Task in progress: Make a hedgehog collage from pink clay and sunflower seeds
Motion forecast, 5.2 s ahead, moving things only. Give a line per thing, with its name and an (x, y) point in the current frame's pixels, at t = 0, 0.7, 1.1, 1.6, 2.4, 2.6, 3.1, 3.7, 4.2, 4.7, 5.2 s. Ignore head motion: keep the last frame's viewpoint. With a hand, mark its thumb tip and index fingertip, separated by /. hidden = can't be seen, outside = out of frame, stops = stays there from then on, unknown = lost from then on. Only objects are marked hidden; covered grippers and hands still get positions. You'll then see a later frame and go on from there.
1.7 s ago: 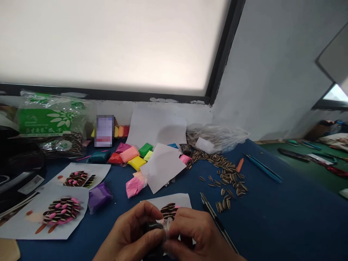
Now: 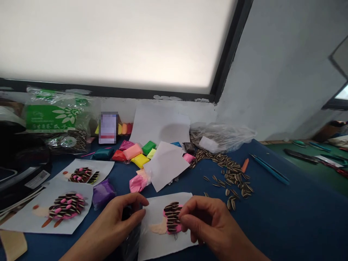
bag of black clay: (129, 228) (128, 227) (133, 233) (134, 233) (136, 233) stops
left hand: (149, 209)/(149, 205) (145, 222)/(149, 207) (139, 248)/(150, 202) stops
right hand: (174, 218)/(179, 226) (174, 216)/(177, 232) (177, 218)/(170, 227) (176, 217)/(185, 235) (174, 210)/(166, 220) (172, 215)/(163, 220) (170, 218)/(167, 226) (166, 216)/(167, 229) (170, 213)/(166, 224) (167, 216)/(164, 225) (171, 219)/(164, 225)

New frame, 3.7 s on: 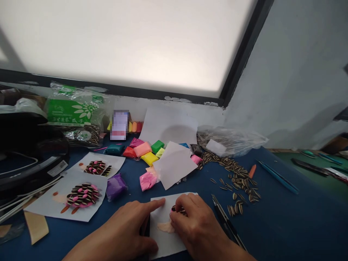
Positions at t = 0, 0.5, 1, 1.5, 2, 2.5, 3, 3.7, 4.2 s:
bag of black clay: (145, 227) (146, 227) (146, 227) (146, 227) (145, 227) (142, 224) (159, 232) (188, 177) (181, 178)
left hand: (147, 244)/(161, 201) (147, 243)/(161, 200) (147, 243)/(161, 200) (148, 245)/(161, 200) (146, 243)/(161, 199) (156, 224)/(159, 197) (166, 204)/(170, 197) (144, 193)/(153, 184) (153, 190)/(155, 191)
right hand: (175, 214)/(176, 226) (179, 211)/(176, 221) (176, 214)/(174, 222) (182, 217)/(174, 223) (179, 226)/(176, 234) (193, 204)/(180, 205) (176, 239)/(180, 239) (200, 183)/(201, 189) (190, 182)/(190, 190)

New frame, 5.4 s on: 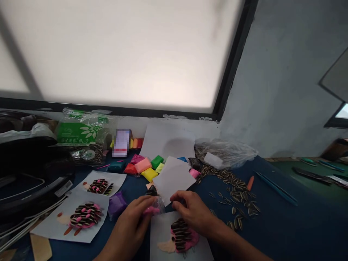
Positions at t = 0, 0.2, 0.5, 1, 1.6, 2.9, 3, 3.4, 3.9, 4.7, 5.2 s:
bag of black clay: (153, 194) (151, 195) (147, 198) (148, 198) (148, 202) hidden hidden hidden (143, 186) stops
bag of pink clay: (152, 210) (155, 210) (154, 211) (152, 211) (148, 212) (143, 203) stops
bag of purple clay: (117, 204) (117, 204) (117, 204) (117, 204) (115, 201) (133, 189) (132, 190) (153, 211) (164, 227) (165, 231) (162, 233)
left hand: (148, 208)/(158, 199) (149, 211)/(159, 205) (147, 209)/(156, 209) (143, 215)/(153, 218) (144, 212)/(148, 189) (133, 193)/(137, 172) (134, 194)/(137, 172) (150, 221)/(159, 186) (174, 235)/(172, 212) (168, 224)/(167, 213) (169, 228)/(169, 220)
right hand: (174, 202)/(168, 202) (178, 200)/(171, 202) (170, 201)/(163, 197) (163, 197)/(160, 197) (162, 200)/(155, 194) (136, 251)/(141, 254) (142, 241)/(144, 239) (164, 205)/(164, 215) (174, 224)/(174, 225) (176, 229)/(177, 233) (174, 229)/(176, 241)

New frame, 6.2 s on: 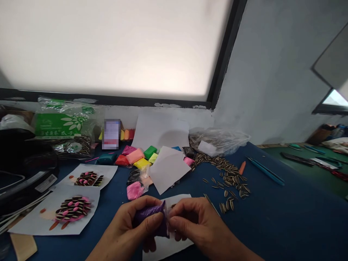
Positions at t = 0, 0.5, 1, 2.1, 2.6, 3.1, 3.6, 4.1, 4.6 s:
left hand: (165, 209)/(165, 212) (172, 227)/(168, 207) (169, 218)/(169, 212) (167, 218)/(168, 214) (171, 221)/(166, 217) (175, 222)/(162, 225) (168, 216)/(163, 219) (167, 215)/(163, 219) (170, 217)/(162, 230)
right hand: (165, 219)/(168, 229) (164, 219)/(178, 231) (166, 213)/(173, 232) (167, 224)/(167, 227) (163, 226)/(170, 227) (163, 221)/(170, 237) (162, 218)/(166, 236) (164, 216)/(167, 234) (159, 237)/(168, 234)

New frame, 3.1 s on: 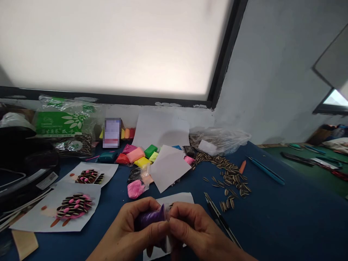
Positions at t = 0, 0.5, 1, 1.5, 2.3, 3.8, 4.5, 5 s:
bag of purple clay: (152, 220) (153, 218) (155, 219) (154, 220) (158, 219) (172, 201) (162, 205) (168, 213)
left hand: (177, 219)/(163, 222) (170, 213)/(164, 216) (168, 212)/(164, 216) (171, 214)/(163, 227) (168, 208)/(166, 208) (170, 213)/(167, 231) unknown
right hand: (165, 217)/(171, 234) (164, 215)/(167, 233) (165, 212)/(168, 231) (160, 234)/(169, 231) (163, 216)/(168, 224) (168, 225)/(180, 233) (169, 220)/(174, 238) (176, 205)/(183, 219)

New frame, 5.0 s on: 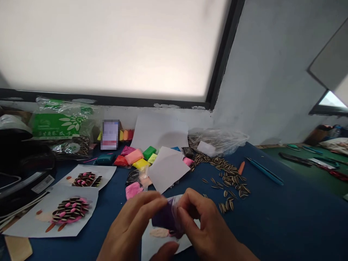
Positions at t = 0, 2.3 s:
bag of purple clay: (167, 215) (161, 226)
right hand: (175, 208)/(182, 221) (185, 207)/(180, 208)

